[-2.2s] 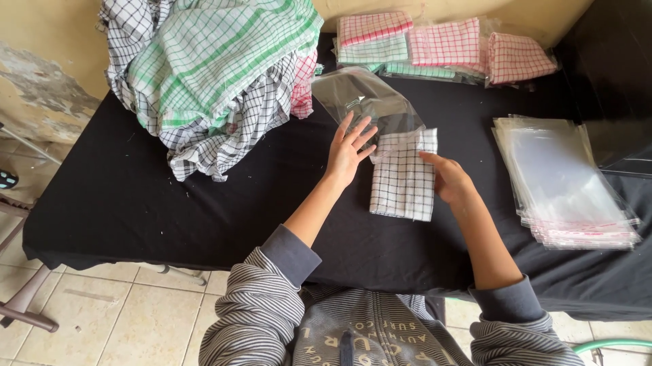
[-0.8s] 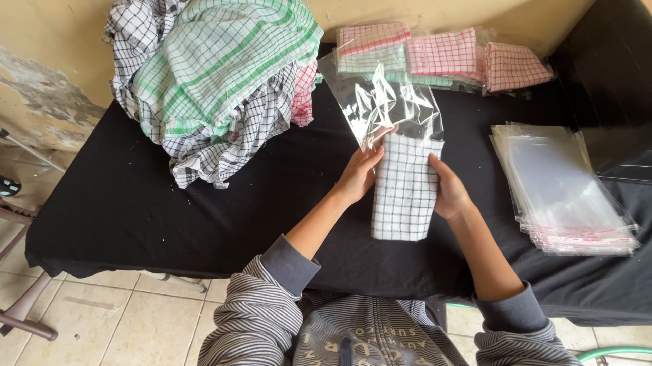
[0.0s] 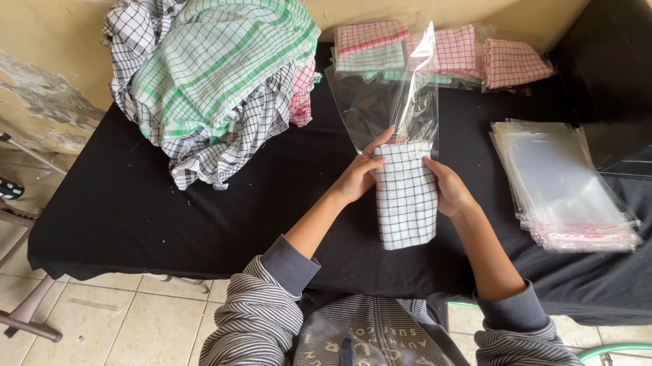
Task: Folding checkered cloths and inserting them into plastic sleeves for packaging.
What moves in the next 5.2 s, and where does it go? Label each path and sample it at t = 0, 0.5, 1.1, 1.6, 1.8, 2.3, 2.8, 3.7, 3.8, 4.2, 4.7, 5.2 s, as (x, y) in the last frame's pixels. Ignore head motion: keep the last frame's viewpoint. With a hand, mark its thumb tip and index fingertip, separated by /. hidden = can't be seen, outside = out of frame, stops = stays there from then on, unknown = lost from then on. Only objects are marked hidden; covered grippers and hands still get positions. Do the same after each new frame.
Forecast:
folded black-and-white checkered cloth: (406, 195) (410, 187) (385, 160) (393, 146) (397, 143) (393, 150) (374, 158) (379, 163) (379, 163) (385, 174) (388, 177) (397, 159)
clear plastic sleeve: (392, 107) (391, 119) (364, 106) (364, 113) (377, 129) (375, 143) (379, 159) (387, 163) (387, 163) (384, 174) (391, 173) (401, 146)
left hand: (387, 157)/(393, 126) (399, 157)/(398, 141) (371, 130)/(366, 120) (361, 127)/(355, 113) (385, 144)/(378, 130) (397, 162)/(398, 162) (417, 171)/(427, 183) (373, 166)/(375, 142) (373, 166)/(375, 141) (392, 177)/(374, 167) (378, 171)/(358, 152) (378, 149)/(366, 127)
right hand: (423, 156)/(409, 166) (437, 150)/(421, 154) (436, 148)/(415, 148) (421, 156)/(419, 146) (438, 149)/(436, 152) (422, 162)/(440, 162) (414, 169)/(416, 163) (379, 187)/(392, 157) (379, 188)/(391, 157) (395, 184)/(401, 155) (415, 167)/(445, 139) (414, 155)/(415, 154)

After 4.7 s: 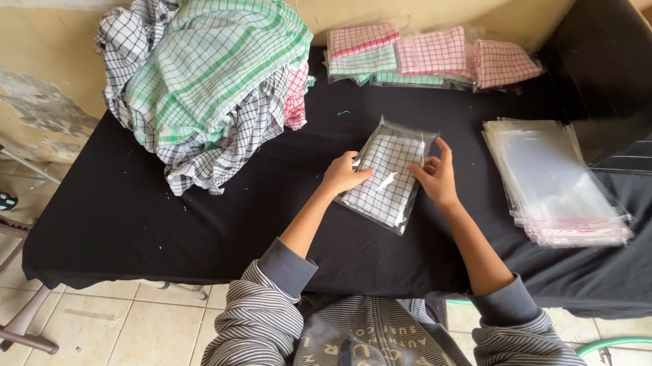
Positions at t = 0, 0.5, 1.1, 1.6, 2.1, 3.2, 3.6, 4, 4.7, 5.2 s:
folded black-and-white checkered cloth: (385, 178) (394, 159) (389, 106) (345, 63) (352, 53) stops
clear plastic sleeve: (388, 174) (397, 147) (392, 103) (348, 57) (355, 50) stops
green-and-white checkered cloth: (216, 67) (216, 67) (216, 67) (216, 67) (216, 67) (229, 57) (240, 69) (259, 111) (405, 170) (379, 191)
left hand: (375, 172)/(355, 154) (374, 150)/(363, 129) (318, 133)/(319, 127) (317, 129)/(321, 125) (317, 130)/(320, 125) (298, 102)/(300, 100) (349, 124)/(354, 127) (424, 180)/(428, 187) (430, 205)/(439, 198) (290, 150)/(284, 138)
right hand: (411, 168)/(440, 139) (410, 156)/(411, 154) (407, 101)/(419, 99) (358, 72)/(379, 71) (328, 113)/(326, 99) (398, 162)/(402, 147) (396, 164)/(394, 146) (392, 171)/(398, 134) (512, 134)/(520, 119) (436, 139)/(432, 130)

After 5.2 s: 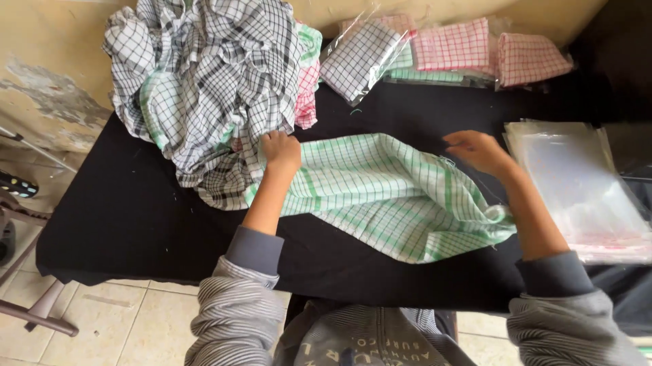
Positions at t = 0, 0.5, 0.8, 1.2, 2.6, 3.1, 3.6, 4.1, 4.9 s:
green-and-white checkered cloth: (387, 195) (395, 185) (406, 162) (403, 156) (400, 181) (396, 188) (406, 168) (406, 162) (402, 161)
left hand: (296, 158)/(291, 145) (304, 114)/(296, 108) (334, 58)/(330, 54) (346, 95)/(345, 66) (260, 233)/(278, 232) (249, 230)/(266, 227) (289, 134)/(294, 128) (322, 140)/(315, 126) (302, 151)/(296, 137)
right hand: (448, 150)/(445, 139) (476, 137)/(474, 129) (510, 85)/(508, 76) (469, 122)/(465, 113) (531, 303)/(519, 282) (556, 300)/(553, 282) (537, 184)/(542, 171) (514, 169)/(518, 157) (479, 183)/(482, 165)

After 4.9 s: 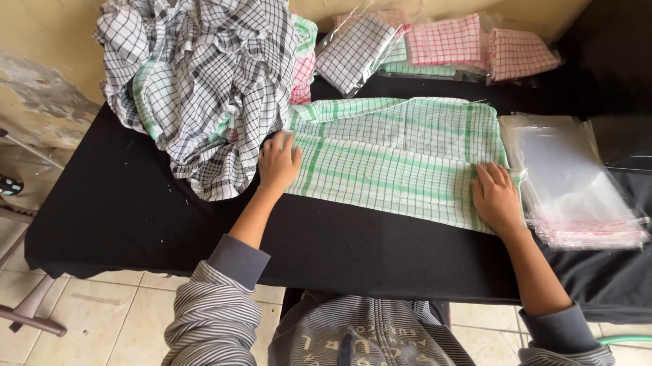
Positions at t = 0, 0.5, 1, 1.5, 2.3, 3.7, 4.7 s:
green-and-white checkered cloth: (397, 161) (392, 160) (398, 160) (398, 158) (403, 163) (403, 177) (398, 173)
left hand: (298, 150)/(292, 136) (277, 136)/(275, 144) (367, 180)/(372, 167) (324, 165)/(316, 140) (330, 112)/(331, 99) (283, 153)/(297, 144) (344, 160)/(351, 151)
right hand: (472, 182)/(475, 164) (513, 170)/(508, 169) (418, 192)/(419, 174) (462, 187)/(470, 165) (487, 115)/(482, 94) (525, 212)/(524, 207) (452, 188)/(451, 173)

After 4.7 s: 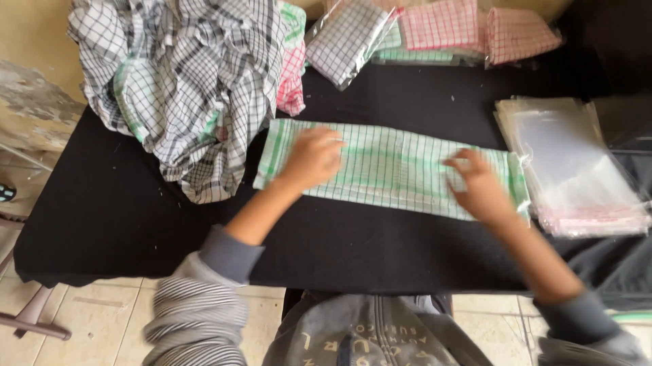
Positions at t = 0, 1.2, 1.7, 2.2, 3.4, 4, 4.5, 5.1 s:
green-and-white checkered cloth: (392, 168) (390, 172) (389, 171) (390, 170) (404, 166) (398, 165) (410, 166) (404, 165)
left hand: (337, 157)/(344, 148) (281, 134)/(276, 140) (278, 131)/(274, 135) (276, 130)/(273, 135) (290, 160)/(300, 155) (297, 178)/(288, 129) (302, 185)/(291, 131) (299, 184)/(288, 130)
right hand: (447, 181)/(446, 166) (509, 163)/(517, 162) (512, 157)/(523, 153) (506, 169)/(495, 148) (516, 162)/(513, 151) (497, 144)/(488, 131) (361, 171)/(366, 147) (454, 165)/(471, 147)

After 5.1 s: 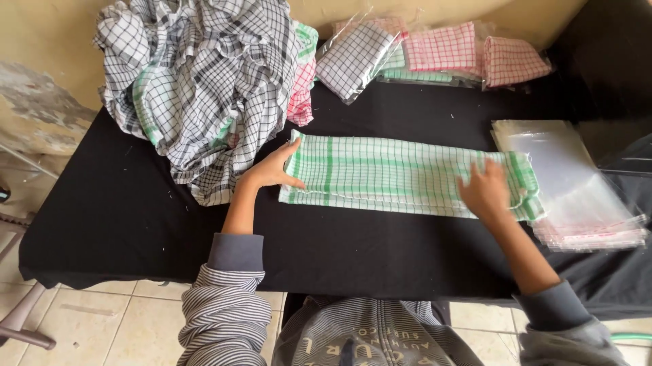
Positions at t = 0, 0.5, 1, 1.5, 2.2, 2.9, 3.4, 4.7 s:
green-and-white checkered cloth: (410, 176) (420, 175) (452, 178) (448, 180) (452, 178) (449, 180) (448, 178) (436, 182)
left hand: (308, 191)/(299, 139) (322, 175)/(315, 116) (420, 169)/(420, 108) (388, 162)/(400, 154) (396, 203)/(390, 158) (394, 213)/(382, 151) (393, 212)/(378, 150) (374, 175)/(366, 142)
right hand: (457, 178)/(474, 161) (379, 150)/(376, 144) (419, 133)/(391, 141) (410, 173)/(409, 156) (428, 193)/(441, 132) (397, 173)/(407, 153) (378, 179)/(378, 154) (398, 156)/(386, 148)

